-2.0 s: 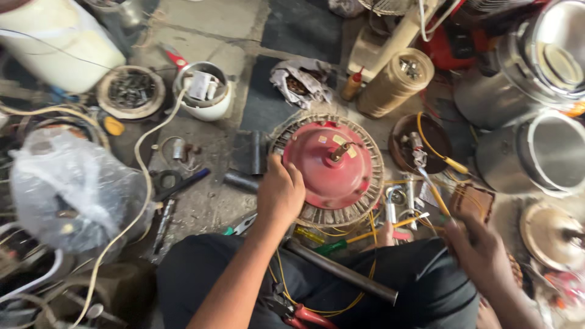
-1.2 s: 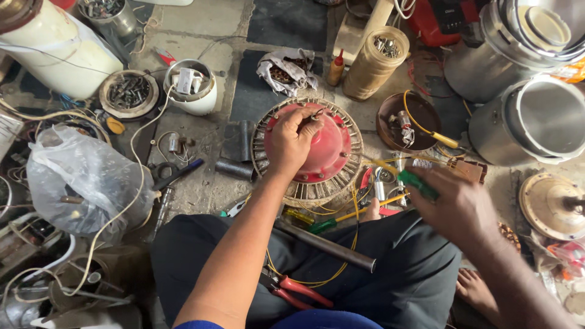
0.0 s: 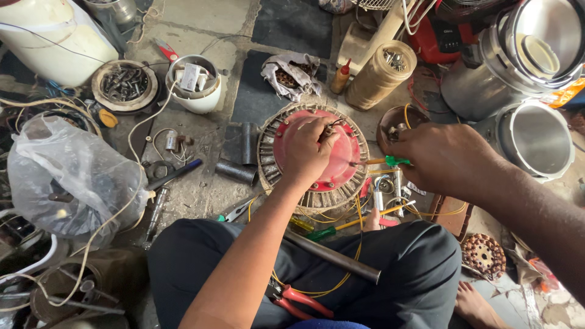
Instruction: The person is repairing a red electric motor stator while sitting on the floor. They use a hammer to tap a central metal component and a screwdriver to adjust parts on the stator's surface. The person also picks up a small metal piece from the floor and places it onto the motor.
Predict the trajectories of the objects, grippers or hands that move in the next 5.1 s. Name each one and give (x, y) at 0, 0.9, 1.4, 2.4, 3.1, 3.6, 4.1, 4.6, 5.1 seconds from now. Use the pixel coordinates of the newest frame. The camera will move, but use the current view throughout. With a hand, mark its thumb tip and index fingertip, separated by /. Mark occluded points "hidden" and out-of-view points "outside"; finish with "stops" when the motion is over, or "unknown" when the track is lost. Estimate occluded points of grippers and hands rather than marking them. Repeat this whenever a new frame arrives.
green-handled screwdriver with yellow shaft: (388, 161) (375, 164) (372, 155) (376, 156) (432, 230) (435, 218) (409, 183) (377, 169) (382, 166)
left hand: (337, 133)/(332, 118) (337, 137)/(310, 104) (344, 137)/(314, 110) (340, 139)/(316, 111) (334, 144)/(329, 108) (343, 141)/(311, 103) (343, 141)/(313, 108) (344, 142)/(312, 111) (352, 143)/(322, 104)
right hand: (404, 171)/(386, 150) (398, 175)/(396, 165) (402, 164)/(386, 151) (405, 175)/(379, 162) (439, 239)/(431, 228) (429, 233)/(433, 216) (407, 195)/(406, 180) (401, 180)/(394, 166) (417, 176)/(402, 170)

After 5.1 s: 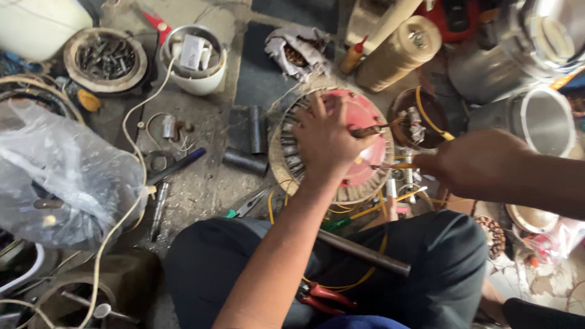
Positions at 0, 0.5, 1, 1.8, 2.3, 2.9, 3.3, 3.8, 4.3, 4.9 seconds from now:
red fan motor housing: (340, 138) (341, 141) (337, 144) (283, 173) (248, 181) (240, 206) (227, 211) (231, 200) (339, 133) (349, 132)
green-handled screwdriver with yellow shaft: (409, 165) (412, 172) (338, 304) (338, 270) stops
hammer with steel handle: (355, 249) (355, 249) (355, 249) (347, 243) (347, 204) (330, 187) (311, 192) (387, 189) (436, 229) (433, 233)
left hand: (374, 140)/(339, 97) (371, 141)/(339, 101) (357, 129)/(355, 119) (264, 148)/(280, 134) (216, 169)/(240, 150) (217, 187)/(247, 161) (198, 196)/(227, 165) (202, 183)/(228, 155) (356, 115)/(338, 89) (360, 122)/(357, 107)
right hand: (444, 174)/(424, 166) (428, 189)/(417, 170) (352, 305)/(346, 286) (338, 243)/(333, 232) (353, 229)/(360, 207) (323, 209)/(325, 195) (316, 208)/(323, 198) (370, 223)/(376, 217) (418, 245)/(421, 240) (414, 252)/(418, 245)

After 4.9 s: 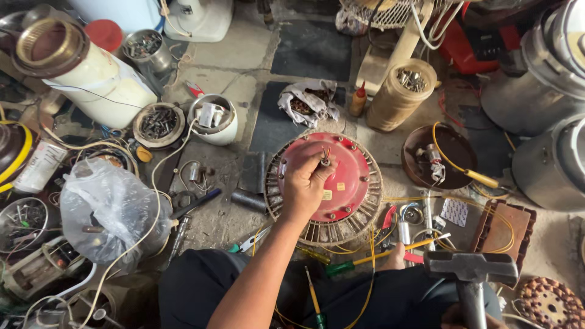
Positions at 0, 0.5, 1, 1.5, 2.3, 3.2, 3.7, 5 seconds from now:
red fan motor housing: (324, 177) (329, 178) (320, 177) (319, 178) (317, 180) (324, 178) (318, 188) (327, 188)
hammer with steel handle: (471, 291) (472, 284) (407, 184) (386, 175) (395, 222) (418, 155) (449, 247) (460, 271)
left hand: (334, 168)/(329, 155) (290, 166)/(285, 154) (280, 167)/(278, 156) (281, 168)/(278, 155) (332, 161)/(330, 152) (282, 164)/(283, 147) (282, 168)/(275, 151) (343, 135)/(347, 158)
right hand: (447, 312)/(453, 303) (446, 313)/(451, 307) (393, 189)/(396, 183) (362, 174)/(375, 166) (383, 211)/(383, 218) (395, 157)/(405, 154) (432, 243)/(433, 248) (439, 278)/(446, 283)

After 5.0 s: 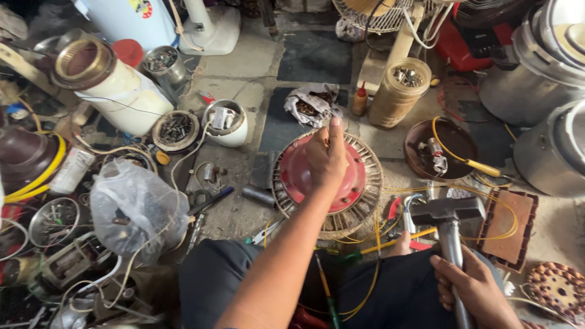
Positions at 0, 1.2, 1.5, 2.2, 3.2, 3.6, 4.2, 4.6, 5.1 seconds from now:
red fan motor housing: (323, 175) (314, 175) (315, 172) (312, 176) stops
green-handled screwdriver with yellow shaft: (327, 292) (327, 292) (327, 292) (327, 292) (323, 284) (321, 297) (410, 192) (387, 176) (380, 175)
hammer with steel handle: (452, 249) (420, 267) (400, 257) (368, 294) (312, 273) stops
left hand: (336, 124)/(341, 146) (308, 219)/(270, 166) (292, 202)/(272, 163) (290, 201)/(269, 173) (295, 186)/(275, 158) (328, 159)/(323, 147) (328, 163)/(314, 142) (330, 168)/(305, 135) (331, 169)/(306, 136)
right hand: (432, 256)/(440, 262) (413, 264)/(428, 236) (403, 269)/(415, 233) (391, 291)/(382, 255) outside/(322, 316) outside/(321, 319) (404, 196)/(430, 188) (381, 172)/(407, 143) (373, 170)/(397, 142)

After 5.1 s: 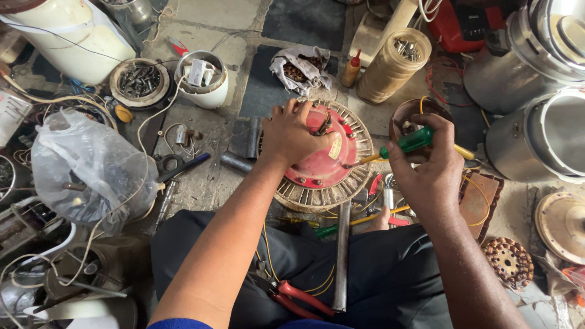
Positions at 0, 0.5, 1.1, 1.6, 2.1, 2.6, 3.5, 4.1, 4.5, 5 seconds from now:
green-handled screwdriver with yellow shaft: (388, 151) (366, 162) (385, 146) (389, 145) (423, 141) (397, 127) (391, 118) (385, 117) (393, 122) (408, 113)
left hand: (335, 140)/(310, 102) (331, 140)/(311, 105) (331, 130)/(330, 120) (345, 130)/(331, 114) (336, 108)/(331, 129) (334, 109)/(327, 133) (337, 111)/(331, 135) (328, 128)/(326, 118) (340, 127)/(324, 107) (342, 112)/(339, 124)
right hand: (388, 144)/(419, 117) (403, 126)/(386, 153) (435, 99)/(401, 114) (397, 139)/(419, 108) (439, 143)/(482, 110) (406, 124)/(431, 89) (426, 72)/(404, 106) (433, 59)/(398, 84) (403, 90)/(417, 92) (418, 116)/(438, 96)

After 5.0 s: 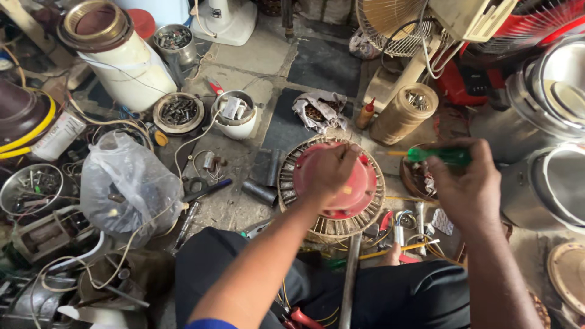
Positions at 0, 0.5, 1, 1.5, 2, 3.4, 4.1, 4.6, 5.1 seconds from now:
green-handled screwdriver with yellow shaft: (418, 154) (404, 161) (392, 156) (386, 154) (391, 152) (390, 182) (389, 183) (391, 183) (399, 178)
left hand: (357, 149)/(353, 160) (344, 175)/(344, 168) (343, 172)/(341, 167) (344, 171)/(342, 165) (344, 173)/(345, 167) (361, 166)/(358, 164) (314, 154)/(315, 148) (316, 154)/(305, 150) (317, 154)/(314, 148)
right hand: (427, 158)/(445, 142) (410, 158)/(428, 135) (399, 151)/(416, 132) (394, 134)/(394, 132) (429, 115)/(403, 133) (374, 181)/(376, 173) (377, 183)/(373, 173) (378, 182)/(375, 172) (381, 177)/(385, 168)

